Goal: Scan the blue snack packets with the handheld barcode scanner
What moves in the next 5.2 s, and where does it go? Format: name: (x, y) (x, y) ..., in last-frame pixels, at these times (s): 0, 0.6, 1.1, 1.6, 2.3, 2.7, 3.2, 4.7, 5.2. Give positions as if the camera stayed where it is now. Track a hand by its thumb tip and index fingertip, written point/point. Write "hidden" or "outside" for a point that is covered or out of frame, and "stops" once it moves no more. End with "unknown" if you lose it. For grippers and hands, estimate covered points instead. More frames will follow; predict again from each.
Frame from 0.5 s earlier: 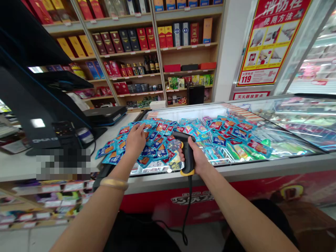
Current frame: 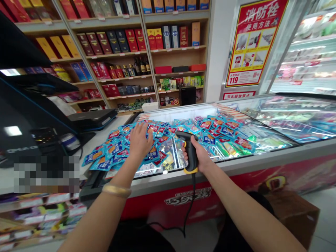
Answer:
black and yellow barcode scanner: (190, 150) (231, 144) (231, 144) (226, 148) (200, 147) (176, 152) (186, 150) (236, 142) (236, 143)
blue snack packet: hidden (209, 138) (194, 133) (183, 129) (167, 121) hidden hidden hidden hidden
left hand: (150, 132)/(149, 123) (214, 144)/(205, 135) (192, 139)/(191, 135) unknown
right hand: (190, 136)/(183, 145) (233, 130)/(223, 137) (232, 130)/(225, 139) (224, 133)/(219, 142) (201, 132)/(195, 141) (175, 137)/(170, 146) (185, 134)/(180, 144) (239, 128)/(230, 136) (240, 128)/(231, 136)

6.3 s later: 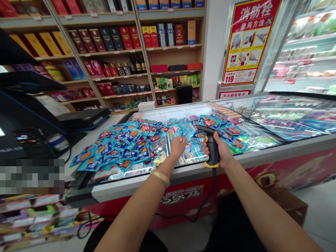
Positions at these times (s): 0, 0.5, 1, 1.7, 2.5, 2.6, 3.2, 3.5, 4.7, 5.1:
black and yellow barcode scanner: (212, 145) (179, 146) (177, 146) (218, 142) (215, 144) (215, 145) (215, 145) (214, 144) (202, 141) (221, 141)
blue snack packet: (190, 131) (137, 119) hidden hidden hidden hidden hidden hidden hidden hidden
blue snack packet: hidden hidden hidden (198, 127) (184, 128) (186, 130) (188, 130) (185, 129) hidden hidden
left hand: (187, 136)/(185, 144) (137, 126)/(139, 118) (140, 136)/(136, 127) (200, 132)/(194, 123) (180, 129)/(182, 135) (181, 130)/(184, 136) (183, 131)/(187, 135) (178, 129)/(182, 130) (173, 132)/(171, 122) (207, 141)/(202, 130)
right hand: (213, 130)/(207, 139) (179, 131)/(174, 141) (178, 132)/(171, 141) (221, 128)/(214, 136) (215, 129)/(209, 137) (215, 129)/(209, 137) (214, 130)/(208, 137) (214, 129)/(208, 137) (205, 127)/(198, 134) (225, 127)/(218, 135)

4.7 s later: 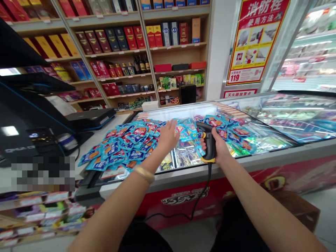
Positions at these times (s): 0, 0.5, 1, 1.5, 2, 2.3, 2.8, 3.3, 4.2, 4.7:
black and yellow barcode scanner: (209, 141) (229, 142) (227, 143) (227, 147) (228, 148) (221, 146) (170, 146) (198, 142) (221, 143) (218, 144)
blue snack packet: hidden (202, 131) (199, 137) (199, 134) (199, 132) (184, 126) hidden hidden hidden hidden
left hand: (178, 132)/(176, 122) (212, 141)/(208, 130) (201, 139)/(204, 137) unknown
right hand: (211, 127)/(204, 135) (233, 127)/(225, 136) (230, 128)/(224, 136) (225, 131)/(220, 139) (224, 131)/(220, 139) (219, 130)/(213, 139) (171, 131)/(164, 141) (199, 128)/(192, 136) (224, 130)/(216, 136) (219, 130)/(212, 136)

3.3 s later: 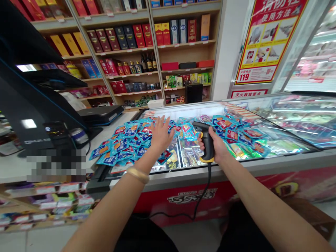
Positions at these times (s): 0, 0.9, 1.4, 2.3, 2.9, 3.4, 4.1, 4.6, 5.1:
black and yellow barcode scanner: (207, 141) (231, 143) (228, 145) (228, 146) (187, 146) (191, 145) (227, 143) stops
blue snack packet: hidden (203, 137) (202, 135) (199, 131) hidden hidden hidden hidden hidden
blue snack packet: hidden hidden hidden hidden hidden hidden (204, 126) (201, 135) (199, 131)
left hand: (173, 129)/(170, 119) (203, 142)/(206, 137) unknown
right hand: (208, 127)/(201, 135) (234, 130)/(226, 136) (229, 130)/(222, 136) (227, 130)/(221, 137) (187, 130)/(182, 140) (192, 131)/(185, 139) (232, 131)/(224, 136) (231, 130)/(222, 136) (227, 129)/(220, 137)

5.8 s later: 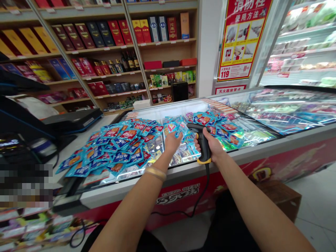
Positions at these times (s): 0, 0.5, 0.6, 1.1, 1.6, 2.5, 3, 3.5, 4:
black and yellow barcode scanner: (203, 142) (195, 142) (186, 143) (161, 150) (173, 147) (242, 134) (220, 137) (211, 139) (192, 147)
blue snack packet: (174, 127) (167, 125) (156, 123) hidden hidden hidden hidden hidden hidden
right hand: (202, 128)/(197, 136) (195, 128)/(189, 137) (187, 128)/(180, 138) (161, 133)/(154, 144) (174, 132)/(167, 141) (249, 121)/(236, 127) (224, 124)/(215, 129) (215, 124)/(208, 133) (192, 132)/(186, 139)

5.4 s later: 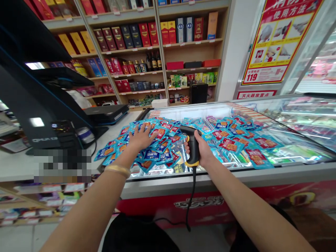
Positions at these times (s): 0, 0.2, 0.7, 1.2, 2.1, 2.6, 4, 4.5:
black and yellow barcode scanner: (193, 146) (197, 146) (249, 149) (255, 150) (245, 153) (237, 151) (248, 147) (246, 149)
blue snack packet: hidden hidden (222, 134) (221, 134) (218, 135) (207, 126) hidden hidden
blue snack packet: hidden hidden hidden hidden hidden hidden (219, 133) (209, 127)
left hand: (156, 133)/(150, 125) (155, 128)/(149, 120) (220, 154)/(223, 134) (221, 142)/(224, 137) (215, 139)/(213, 133) (200, 131)/(201, 126) (221, 142)/(217, 130) (209, 128)/(209, 130)
right hand: (195, 131)/(187, 140) (199, 131)/(192, 139) (256, 134)/(243, 140) (264, 138)/(251, 142) (247, 135)/(239, 145) (239, 134)/(231, 143) (255, 133)/(244, 140) (251, 133)/(242, 141)

